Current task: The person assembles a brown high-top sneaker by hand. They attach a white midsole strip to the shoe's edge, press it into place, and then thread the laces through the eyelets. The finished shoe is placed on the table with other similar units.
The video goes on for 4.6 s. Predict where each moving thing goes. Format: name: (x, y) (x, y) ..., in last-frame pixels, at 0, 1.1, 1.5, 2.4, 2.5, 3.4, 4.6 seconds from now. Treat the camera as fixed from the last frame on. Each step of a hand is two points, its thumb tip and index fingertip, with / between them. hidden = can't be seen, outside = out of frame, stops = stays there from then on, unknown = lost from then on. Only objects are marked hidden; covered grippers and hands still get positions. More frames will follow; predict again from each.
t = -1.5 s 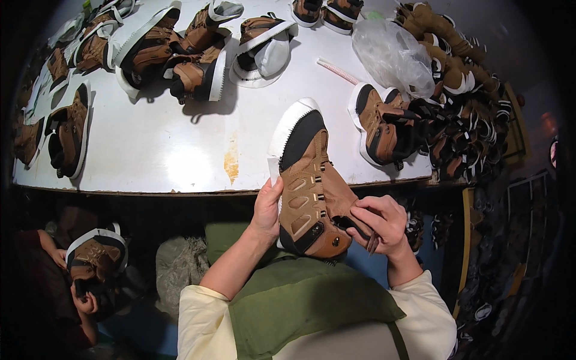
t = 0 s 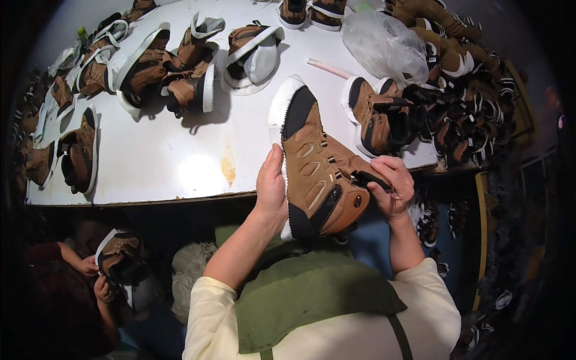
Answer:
brown high-top sneaker upper with white edge strip: (315, 166) (312, 166) (304, 165) (282, 165) (284, 165) (287, 172) (291, 177)
small thread snips: hidden (341, 138) (336, 137) (344, 137) (346, 137) (351, 152) (346, 150)
left hand: (275, 144)/(304, 138) (274, 148)/(305, 144) (258, 149)/(289, 145) (254, 147)/(272, 142) (255, 147)/(273, 142) (254, 147)/(264, 147) (259, 151)/(271, 151)
right hand: (363, 184)/(374, 162) (338, 135)/(317, 139) (331, 134)/(312, 139) (321, 141)/(313, 135) (323, 140)/(314, 136) (330, 151)/(320, 147) (329, 149)/(320, 151)

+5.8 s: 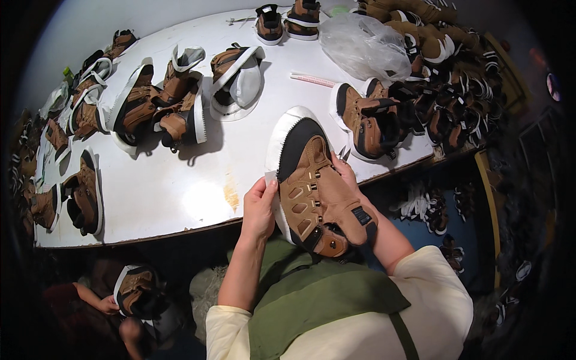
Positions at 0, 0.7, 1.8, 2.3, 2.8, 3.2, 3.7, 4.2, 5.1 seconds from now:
brown high-top sneaker upper with white edge strip: (315, 184) (319, 175) (272, 159) (293, 147) (320, 131) (326, 123) (334, 112) (328, 114) (328, 114)
brown high-top sneaker upper with white edge strip: (237, 81) (237, 81) (237, 81) (237, 81) (237, 81) (237, 81) (235, 79) (256, 119) (257, 203)
small thread snips: (343, 156) (344, 152) (323, 159) (332, 153) (356, 155) (366, 153) (351, 135) (351, 129) (310, 172)
left hand: (274, 180)/(282, 175) (282, 193)/(296, 187) (261, 165)/(269, 158) (266, 150)/(275, 149) (293, 139)/(298, 136) (308, 134)/(311, 136) (222, 100)/(209, 90) (213, 139)/(212, 128) (198, 182)/(197, 167)
right hand: (331, 153)/(315, 160) (334, 147)/(309, 152) (311, 163)/(308, 169) (320, 152)/(314, 154) (350, 150)/(345, 145) (350, 146)/(362, 126) (343, 136)/(350, 116) (334, 126)/(324, 127) (290, 189)/(292, 184)

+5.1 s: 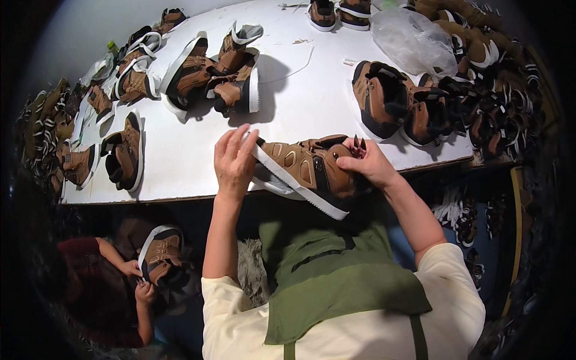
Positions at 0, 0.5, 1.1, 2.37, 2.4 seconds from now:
brown high-top sneaker upper with white edge strip: (306, 171) (334, 151) (332, 151) (321, 156) (321, 157)
small thread snips: (359, 148) (385, 161) (381, 164) (366, 184) (367, 184)
left hand: (249, 146)/(252, 130) (318, 148)/(296, 129) (304, 143)/(292, 121) (313, 155)/(314, 146) (312, 155)/(313, 146)
right hand: (339, 162)/(341, 158) (357, 163)/(361, 161) (356, 165)/(361, 166) (341, 185)/(350, 179) (340, 185)/(350, 179)

